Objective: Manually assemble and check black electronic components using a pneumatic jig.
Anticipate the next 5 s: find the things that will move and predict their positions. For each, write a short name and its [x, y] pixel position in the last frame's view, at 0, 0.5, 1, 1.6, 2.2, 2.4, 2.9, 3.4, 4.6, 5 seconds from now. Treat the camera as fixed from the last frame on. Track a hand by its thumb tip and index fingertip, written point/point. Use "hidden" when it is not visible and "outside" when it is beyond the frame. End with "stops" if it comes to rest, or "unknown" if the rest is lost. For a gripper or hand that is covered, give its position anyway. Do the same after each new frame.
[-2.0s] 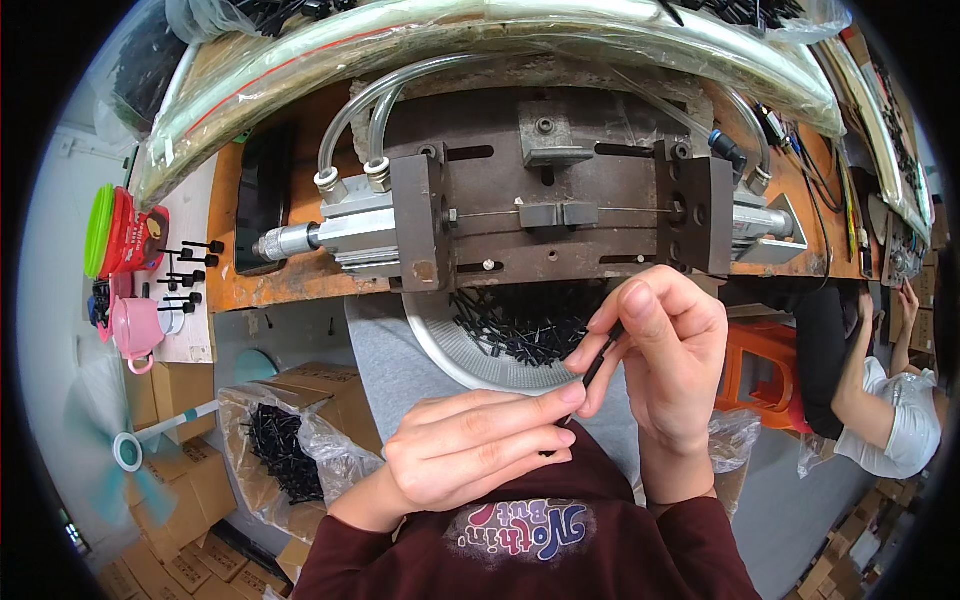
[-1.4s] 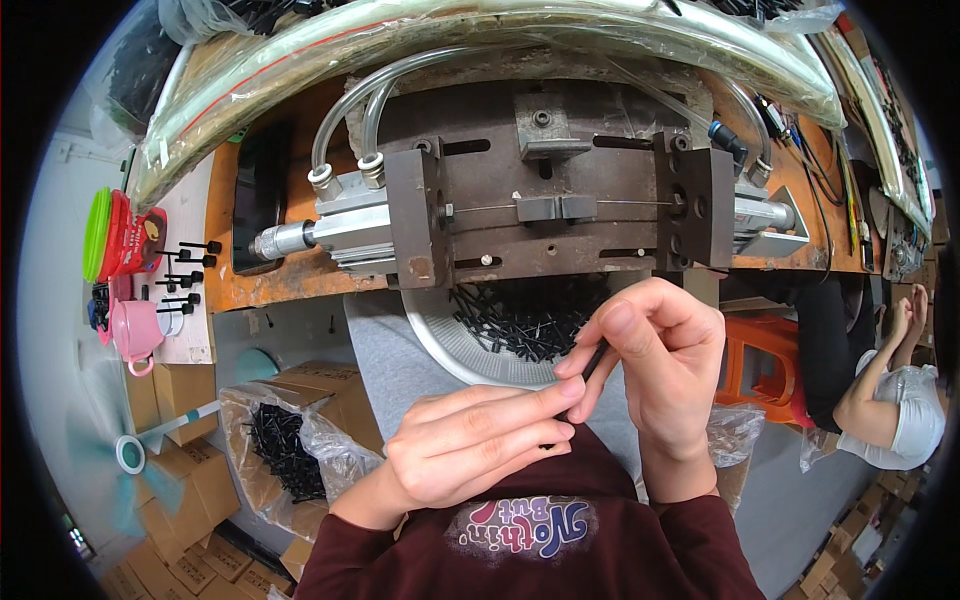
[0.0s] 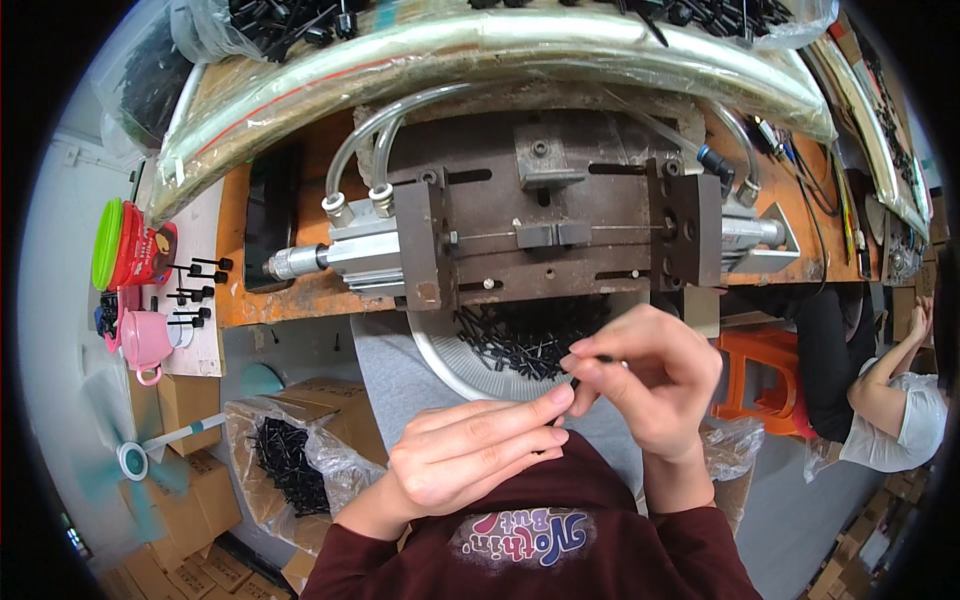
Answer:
black plastic stem with cap: [574, 384] [569, 323] [557, 227] [559, 220] [570, 276] [580, 271] [546, 265] [485, 289] [526, 273] [553, 229]
black plastic stem with cap: hidden hidden hidden outside [540, 222] [509, 215] [527, 215] hidden [576, 191] [717, 323]
left hand: [547, 452]/[555, 423] [556, 433]/[563, 396] [574, 324]/[566, 300] [569, 319]/[565, 299] [563, 372]/[577, 332] [564, 378]/[575, 339] [546, 369]/[554, 337] [508, 389]/[508, 360] [526, 371]/[528, 342] [551, 320]/[553, 290]
right hand: [577, 367]/[574, 345] [592, 302]/[602, 213] [697, 12]/outside outside [696, 233]/[688, 193] [663, 246]/[661, 206] [608, 223]/[594, 200] [500, 234]/[530, 223] [630, 247]/[628, 211] [693, 319]/[721, 298]

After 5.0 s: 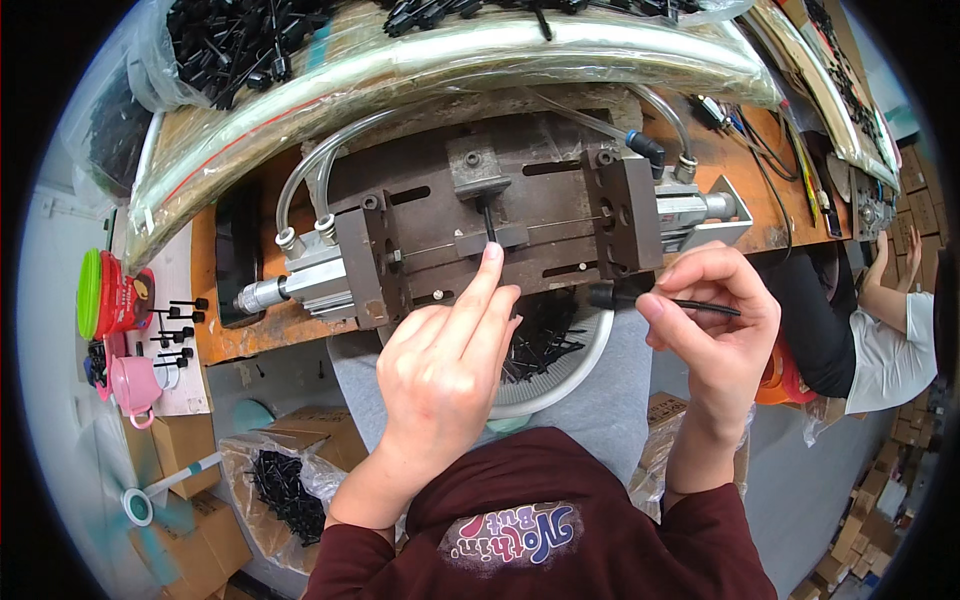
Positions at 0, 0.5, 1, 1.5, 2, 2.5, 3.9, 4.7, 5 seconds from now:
black plastic stem with cap: [490, 234] [496, 253] hidden hidden hidden hidden hidden hidden hidden
black plastic stem with cap: [663, 301] [621, 348] [582, 343] [498, 234] [496, 227] [501, 343] hidden hidden hidden
bunch of black plastic stems: hidden hidden hidden hidden hidden [401, 5] outside [672, 246] [673, 264]
left hand: [505, 322]/[501, 292] [540, 372]/[538, 317] [551, 431]/[558, 395] [514, 336]/[509, 306] [512, 322]/[508, 298] [520, 412]/[509, 378] [415, 312]/[338, 217] [509, 334]/[505, 306] [508, 328]/[506, 293]
right hand: [639, 301]/[665, 277] [597, 358]/[618, 292] [576, 361]/[561, 261] [567, 330]/[573, 277] outside [450, 8]/outside outside [678, 224]/[665, 212] [678, 247]/[667, 239]

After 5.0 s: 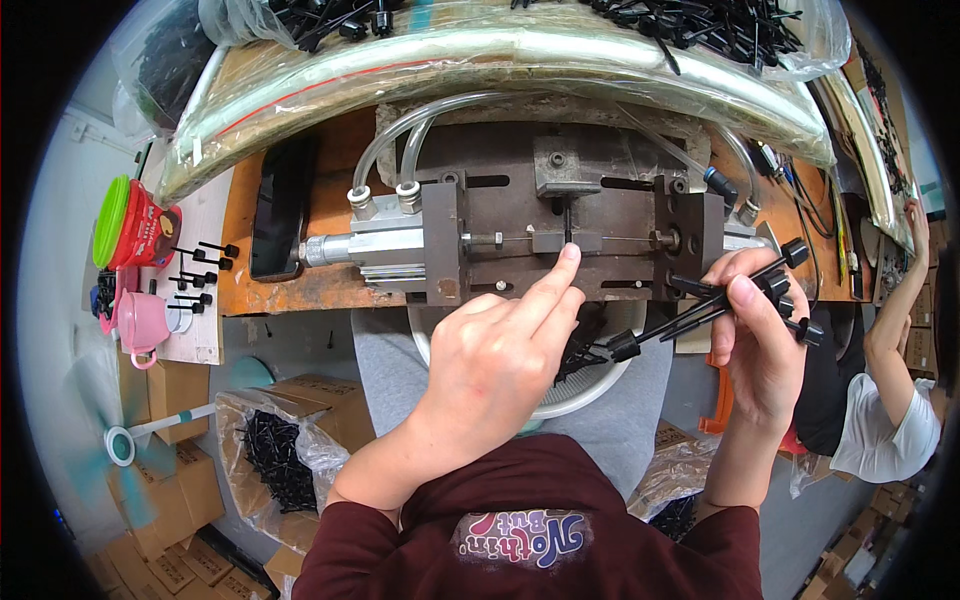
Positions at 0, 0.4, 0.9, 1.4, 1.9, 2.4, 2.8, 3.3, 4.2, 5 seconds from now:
bunch of black plastic stems: [727, 298] [737, 286] [746, 349] [643, 367] [694, 373] [697, 355] [626, 362] [675, 380] [605, 362] hidden
black plastic stem with cap: [569, 232] [566, 273] hidden hidden hidden hidden hidden hidden hidden hidden
black plastic stem with cap: hidden [605, 317] [566, 231] [562, 285] hidden hidden hidden hidden hidden hidden
black plastic stem with cap: hidden hidden hidden hidden [566, 264] [566, 234] [567, 267] hidden hidden hidden
black plastic stem with cap: hidden hidden hidden hidden hidden hidden hidden [577, 292] [568, 263] hidden
black plastic stem with cap: hidden hidden hidden hidden hidden hidden hidden hidden [604, 369] [569, 231]
left hand: [558, 332]/[566, 297] [564, 412]/[586, 377] [567, 331]/[571, 299] [614, 428]/[621, 376] [558, 356]/[577, 320] [557, 333]/[567, 296] [608, 432]/[624, 386] [566, 391]/[583, 349] [587, 436]/[599, 388] [562, 333]/[568, 300]
right hand: [736, 284]/[725, 275] [712, 279]/[706, 245] [703, 334]/[717, 312] [623, 357]/[637, 322] [664, 330]/[670, 308] [662, 333]/[686, 329] [597, 363]/[605, 306] [654, 354]/[648, 342] [598, 325]/[602, 281] [693, 350]/[713, 281]

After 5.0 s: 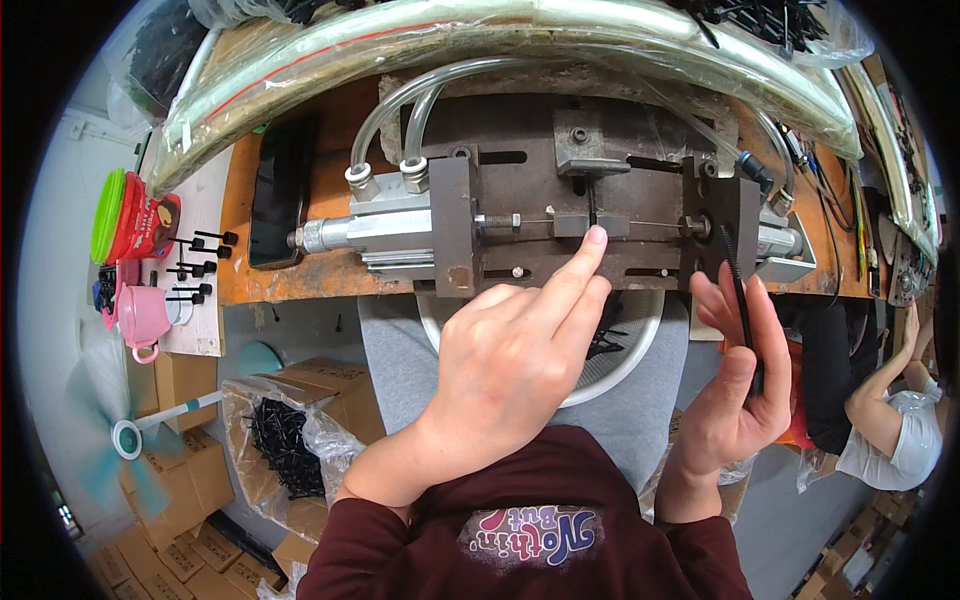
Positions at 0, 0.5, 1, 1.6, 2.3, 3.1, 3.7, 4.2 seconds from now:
black plastic stem with cap: [744, 310] [638, 252] [589, 209] [587, 210] hidden hidden hidden hidden
bunch of black plastic stems: hidden hidden outside outside outside [550, 346] [470, 352] [446, 360]
black plastic stem with cap: hidden hidden hidden hidden hidden [738, 251] [599, 243] [592, 229]
left hand: [582, 325]/[591, 290] [596, 369]/[632, 337] [579, 319]/[590, 289] [574, 319]/[586, 292] [570, 352]/[545, 244] [580, 362]/[596, 347] [484, 333]/[530, 369] [439, 330]/[535, 303]
right hand: [726, 351]/[747, 275] [680, 301]/[709, 201] [687, 2]/outside outside unknown

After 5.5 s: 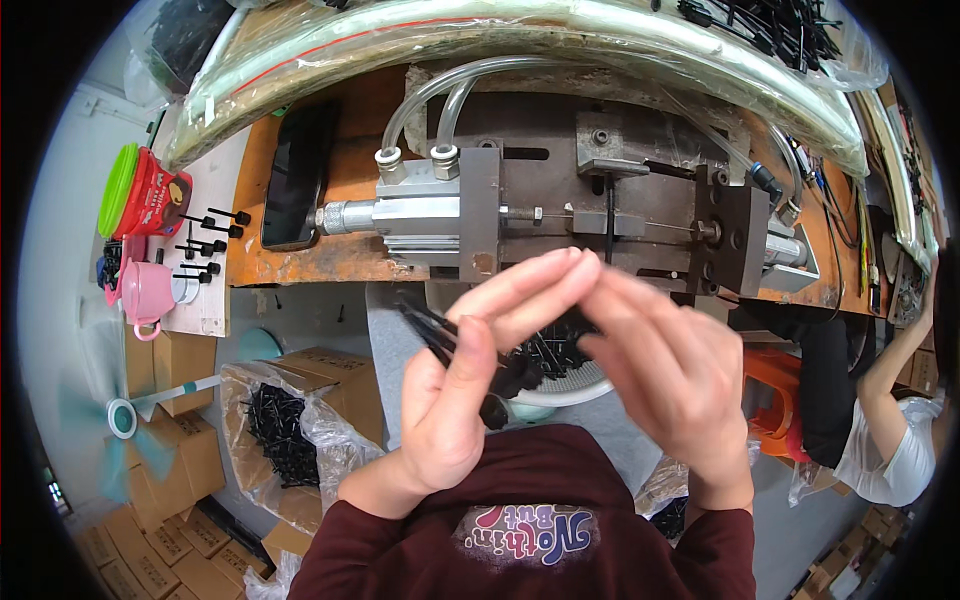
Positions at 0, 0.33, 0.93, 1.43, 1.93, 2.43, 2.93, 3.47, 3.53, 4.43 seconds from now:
bunch of black plastic stems: [458, 355] [487, 347] [433, 351] [447, 348] hidden hidden hidden hidden hidden hidden
black plastic stem with cap: hidden [602, 285] [609, 220] [609, 217] hidden hidden hidden hidden hidden hidden
black plastic stem with cap: hidden hidden hidden hidden [607, 280] [605, 203] [606, 255] hidden hidden hidden
black plastic stem with cap: hidden hidden hidden hidden [477, 343] [476, 348] [514, 327] [583, 260] [588, 254] [601, 208]
bunch of black plastic stems: hidden hidden hidden hidden hidden hidden hidden [688, 9] [687, 8] outside
left hand: [457, 319]/[554, 256] [500, 317]/[573, 270] [455, 335]/[516, 332] [452, 323]/[558, 273] [506, 331]/[583, 260] [543, 344]/[573, 337] [519, 396]/[529, 264] [588, 362]/[597, 318] [593, 352]/[606, 310] [589, 305]/[596, 282]
right hand: [610, 352]/[595, 307] [610, 379]/[605, 341] [612, 311]/[607, 287] [613, 313]/[609, 281] [605, 374]/[608, 341] [611, 315]/[608, 286] [762, 77]/[765, 36] [735, 13]/[719, 5] [736, 14]/[721, 6] outside

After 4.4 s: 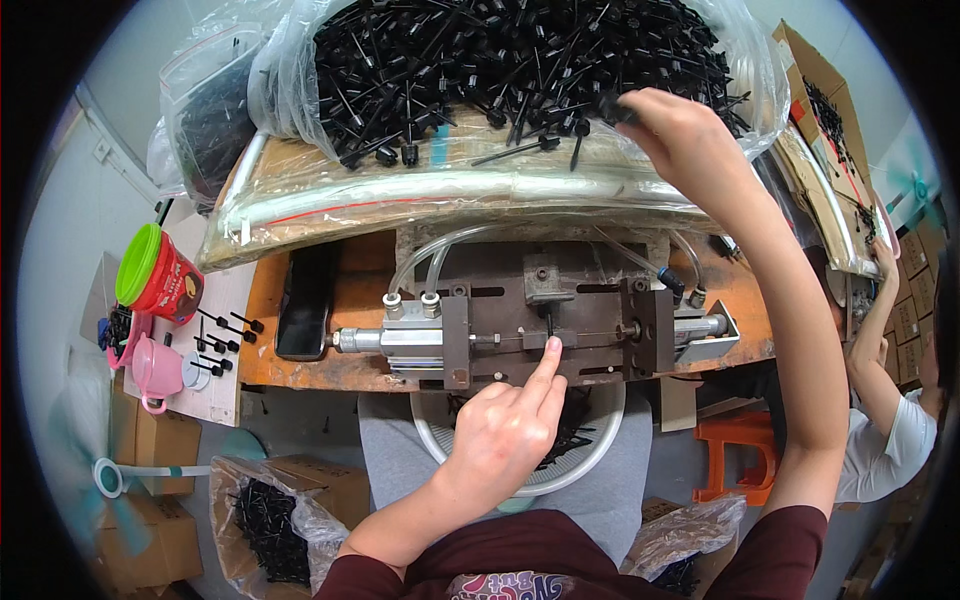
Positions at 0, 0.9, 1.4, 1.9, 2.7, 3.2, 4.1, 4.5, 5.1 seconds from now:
bunch of black plastic stems: [615, 111] [627, 333] [695, 365] [635, 445] hidden hidden hidden hidden hidden
black plastic stem with cap: hidden [588, 381] [552, 338] [552, 350] hidden hidden hidden hidden hidden
black plastic stem with cap: hidden hidden hidden [631, 431] [554, 331] hidden hidden hidden hidden
black plastic stem with cap: hidden hidden hidden hidden [683, 376] [562, 365] hidden hidden hidden
left hand: [547, 406]/[550, 387] [567, 436]/[574, 397] [551, 414]/[557, 388] [586, 463]/[592, 408] [551, 408]/[553, 384] [543, 477]/[546, 453] [546, 523]/[547, 495] [516, 539]/[517, 513] [528, 528]/[530, 502]
right hand: [628, 124]/[631, 114] [624, 330]/[604, 326] [662, 377]/[656, 357] [633, 417]/[624, 380] [628, 441]/[666, 388] [569, 417]/[567, 396] [598, 109]/[572, 84] [576, 123]/[554, 115] [626, 84]/[620, 74]

